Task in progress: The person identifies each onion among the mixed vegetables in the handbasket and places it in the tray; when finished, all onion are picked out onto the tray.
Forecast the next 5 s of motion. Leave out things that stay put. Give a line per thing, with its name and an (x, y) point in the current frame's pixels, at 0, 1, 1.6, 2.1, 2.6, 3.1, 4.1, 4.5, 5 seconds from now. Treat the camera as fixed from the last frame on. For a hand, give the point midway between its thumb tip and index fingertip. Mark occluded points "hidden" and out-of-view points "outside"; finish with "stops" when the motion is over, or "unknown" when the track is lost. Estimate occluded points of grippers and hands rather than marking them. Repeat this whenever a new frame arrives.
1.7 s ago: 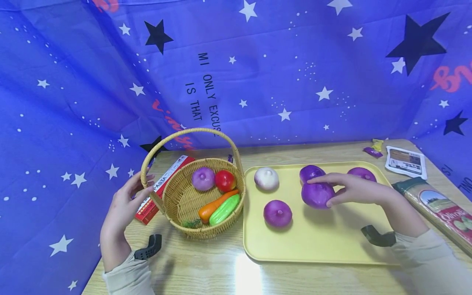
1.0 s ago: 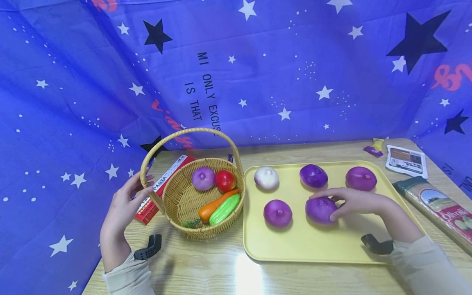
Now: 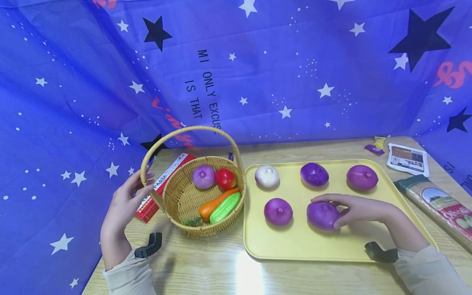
right hand: (327, 210) (337, 197) (338, 191) (323, 183) (298, 178) (270, 169) (216, 162) (207, 162) (201, 162)

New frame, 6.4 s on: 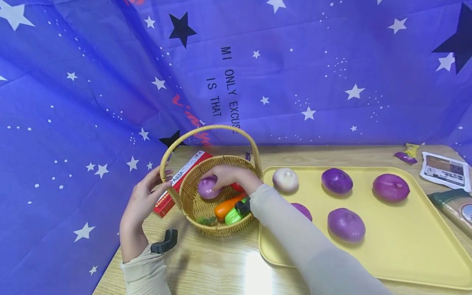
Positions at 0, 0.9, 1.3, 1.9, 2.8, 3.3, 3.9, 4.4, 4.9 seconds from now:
light purple onion: (209, 188) (204, 193) (203, 183) (206, 176) (217, 177) (225, 179) (239, 177) (254, 173) (274, 169)
right hand: (215, 184) (207, 192) (208, 182) (210, 175) (220, 176) (227, 179) (241, 176) (256, 173) (276, 170)

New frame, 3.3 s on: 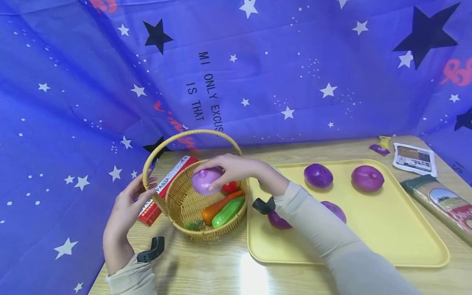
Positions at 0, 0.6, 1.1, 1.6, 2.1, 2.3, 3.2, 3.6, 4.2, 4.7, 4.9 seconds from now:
light purple onion: (207, 181) (221, 178) (235, 173) (254, 168) (274, 165) (283, 164) (343, 166) (362, 173) (383, 190) (383, 204) (381, 209)
right hand: (211, 181) (223, 177) (238, 173) (257, 168) (277, 165) (287, 165) (344, 168) (363, 173) (386, 186) (386, 200) (383, 203)

